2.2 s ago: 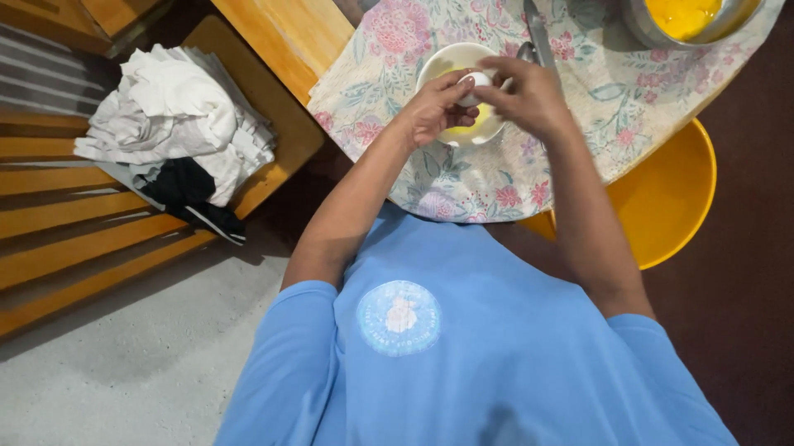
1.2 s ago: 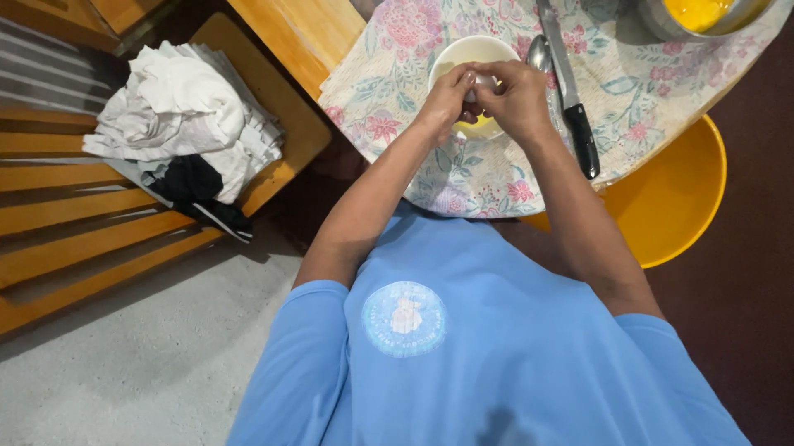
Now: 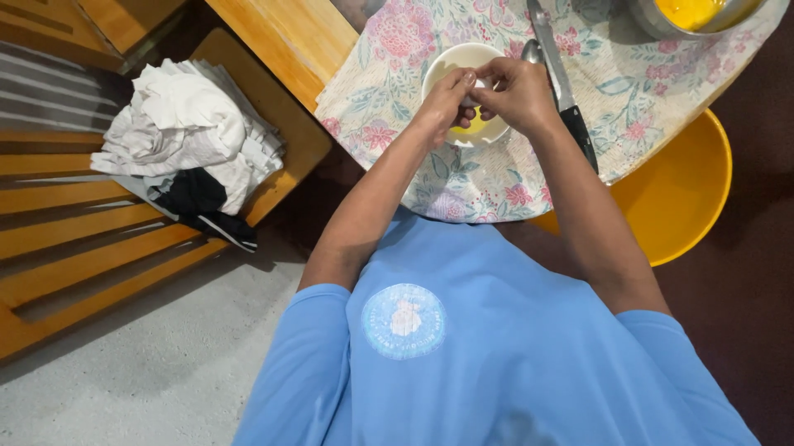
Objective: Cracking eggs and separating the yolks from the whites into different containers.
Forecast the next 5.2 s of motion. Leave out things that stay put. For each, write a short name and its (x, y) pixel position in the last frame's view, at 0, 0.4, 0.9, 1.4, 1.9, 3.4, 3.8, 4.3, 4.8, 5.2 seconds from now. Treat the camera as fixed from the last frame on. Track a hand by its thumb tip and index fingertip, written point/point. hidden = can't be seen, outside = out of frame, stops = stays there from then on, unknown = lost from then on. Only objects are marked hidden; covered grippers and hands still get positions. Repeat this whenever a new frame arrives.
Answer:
white egg: (476, 88) (475, 89) (472, 91) (479, 83) (476, 82) (468, 79) (469, 82) (477, 77) (559, 103) (634, 126)
egg yolk: hidden hidden (473, 95) (481, 85) (478, 82) (470, 80) (470, 83) (478, 96) (491, 93) (490, 96)
white eggshell piece: hidden hidden hidden (509, 62) (532, 60) hidden hidden hidden hidden hidden
left hand: (471, 74)/(484, 77) (469, 72)/(483, 76) (471, 74)/(484, 79) (466, 77)/(483, 66) (462, 71)/(480, 64) (455, 69)/(474, 65) (458, 71)/(477, 67) (484, 70)/(487, 63) (451, 94)/(446, 68) (456, 87)/(460, 59)
right hand: (469, 90)/(473, 82) (476, 88)/(473, 80) (485, 89)/(476, 78) (506, 68)/(503, 57) (522, 85)/(519, 64) (503, 49)/(483, 61) (515, 50)/(498, 62) (484, 71)/(471, 75) (498, 66)/(476, 78) (493, 74)/(478, 82)

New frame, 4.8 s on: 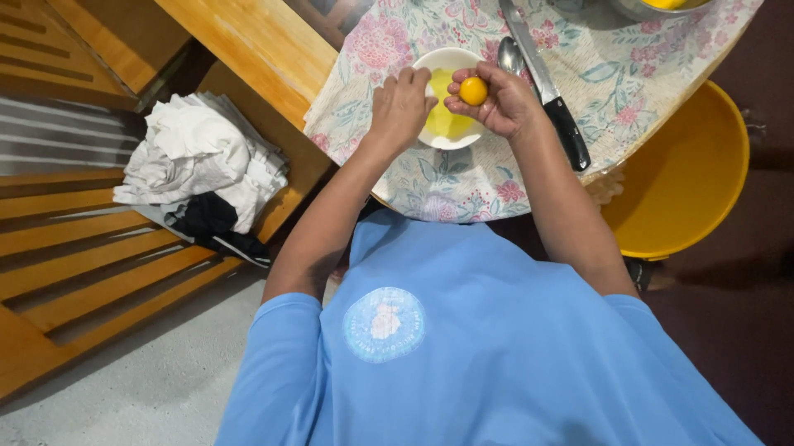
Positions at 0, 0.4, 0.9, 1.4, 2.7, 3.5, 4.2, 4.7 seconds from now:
white egg: (538, 92) (617, 108) (737, 131) hidden hidden hidden hidden hidden
egg yolk: (473, 90) (473, 93) (459, 95) (467, 89) (462, 89) (459, 79) (447, 85) (450, 84)
left hand: (435, 95)/(428, 71) (439, 88)/(439, 61) (775, 89)/outside (449, 56)/(452, 71) (452, 44)/(459, 53) (468, 51)/(471, 69) (457, 55)/(463, 71) (465, 57)/(468, 72)
right hand: (476, 64)/(456, 77) (473, 72)/(459, 81) (466, 66)/(449, 82) (466, 59)/(450, 74) (474, 49)/(448, 70) (479, 27)/(462, 75) (470, 27)/(457, 53) (482, 45)/(470, 70)

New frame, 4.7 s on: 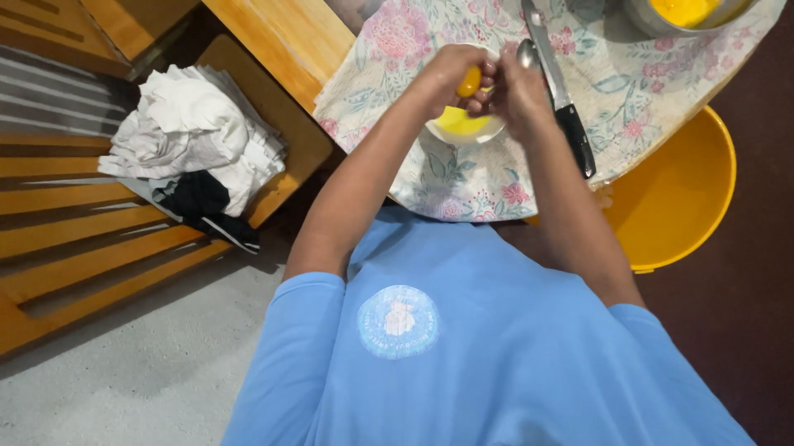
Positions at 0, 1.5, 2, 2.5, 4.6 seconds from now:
small white bowl: (465, 98) (465, 98) (466, 95) (481, 83) outside
left hand: (486, 56)/(488, 71) (471, 77)/(473, 79) (463, 60)/(471, 61) (453, 21)/(468, 25) (489, 78)/(494, 85)
right hand: (504, 46)/(490, 70) (572, 39)/(564, 42) (491, 106)/(490, 90) (508, 96)/(510, 81) outside

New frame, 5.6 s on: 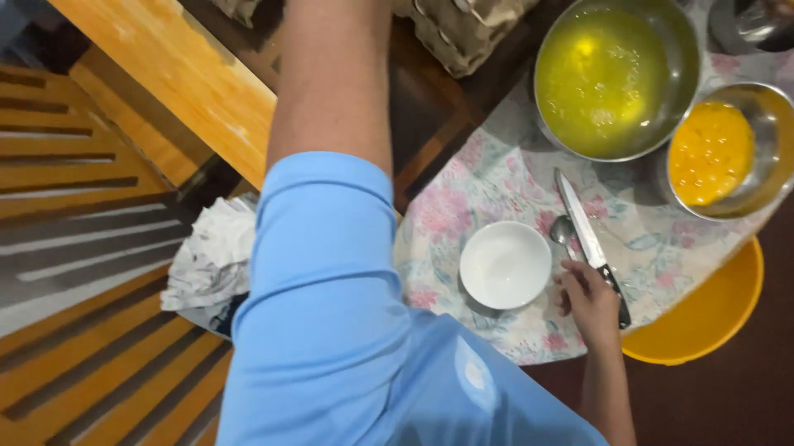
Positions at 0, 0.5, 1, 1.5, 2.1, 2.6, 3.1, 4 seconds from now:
black-handled knife: (593, 249) (593, 249) (591, 244) (597, 265) (559, 331) (590, 323) (581, 353) (581, 353)
right hand: (569, 277)/(566, 266) (567, 276)/(565, 265) (596, 268)/(599, 261) (601, 280)/(611, 269) (565, 309)/(572, 304) (596, 284)/(600, 275) (539, 279)/(545, 251) (514, 285)/(517, 268)

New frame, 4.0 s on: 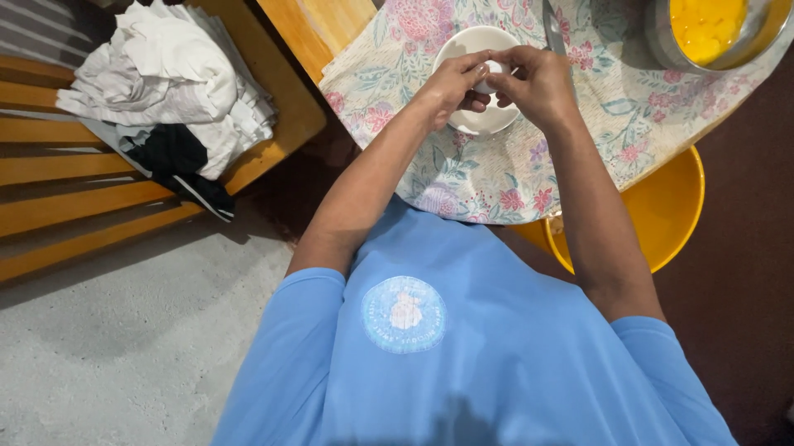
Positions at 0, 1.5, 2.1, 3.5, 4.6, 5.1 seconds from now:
white egg: (489, 77) (489, 70) (489, 74) (488, 65) (489, 49) (699, 218)
white eggshell piece: hidden (539, 83) (728, 172) hidden hidden hidden
left hand: (485, 66)/(491, 51) (477, 70)/(499, 53) (479, 70)/(500, 58) (490, 62)/(500, 53) (490, 55)/(495, 32) (697, 72)/(682, 91)
right hand: (487, 76)/(493, 61) (530, 91)/(530, 71) (735, 169)/(739, 155) (492, 93)/(498, 70) (490, 101)/(490, 65) (491, 109)/(486, 75)

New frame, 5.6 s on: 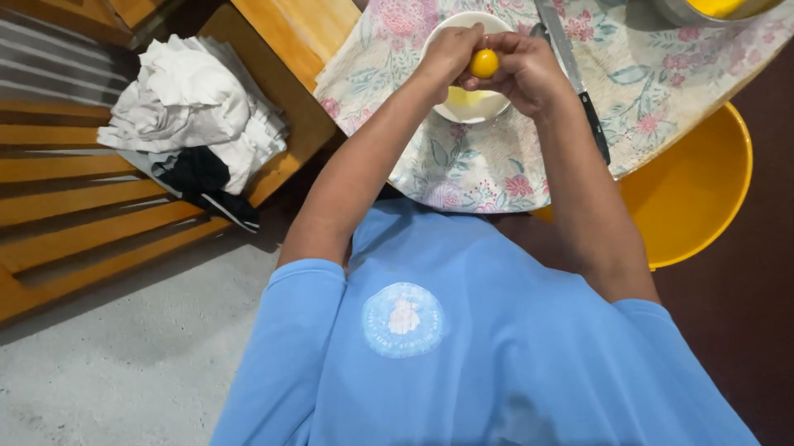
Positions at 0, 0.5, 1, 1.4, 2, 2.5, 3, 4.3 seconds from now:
egg yolk: (484, 63) (462, 64) (448, 64) (448, 64) (484, 65) (468, 60) (483, 68) (504, 68)
left hand: (478, 27)/(486, 48) (476, 32)/(483, 46) (465, 26)/(472, 48) (458, 28)/(468, 48) (474, 14)/(477, 34) (475, 27)/(489, 40) (487, 28)/(486, 46) (466, 24)/(466, 38)
right hand: (489, 73)/(476, 49) (536, 39)/outside (495, 72)/(469, 33) (524, 29)/(526, 30) (489, 76)/(485, 49) (538, 38)/outside (488, 79)/(466, 41) (506, 79)/(497, 53)

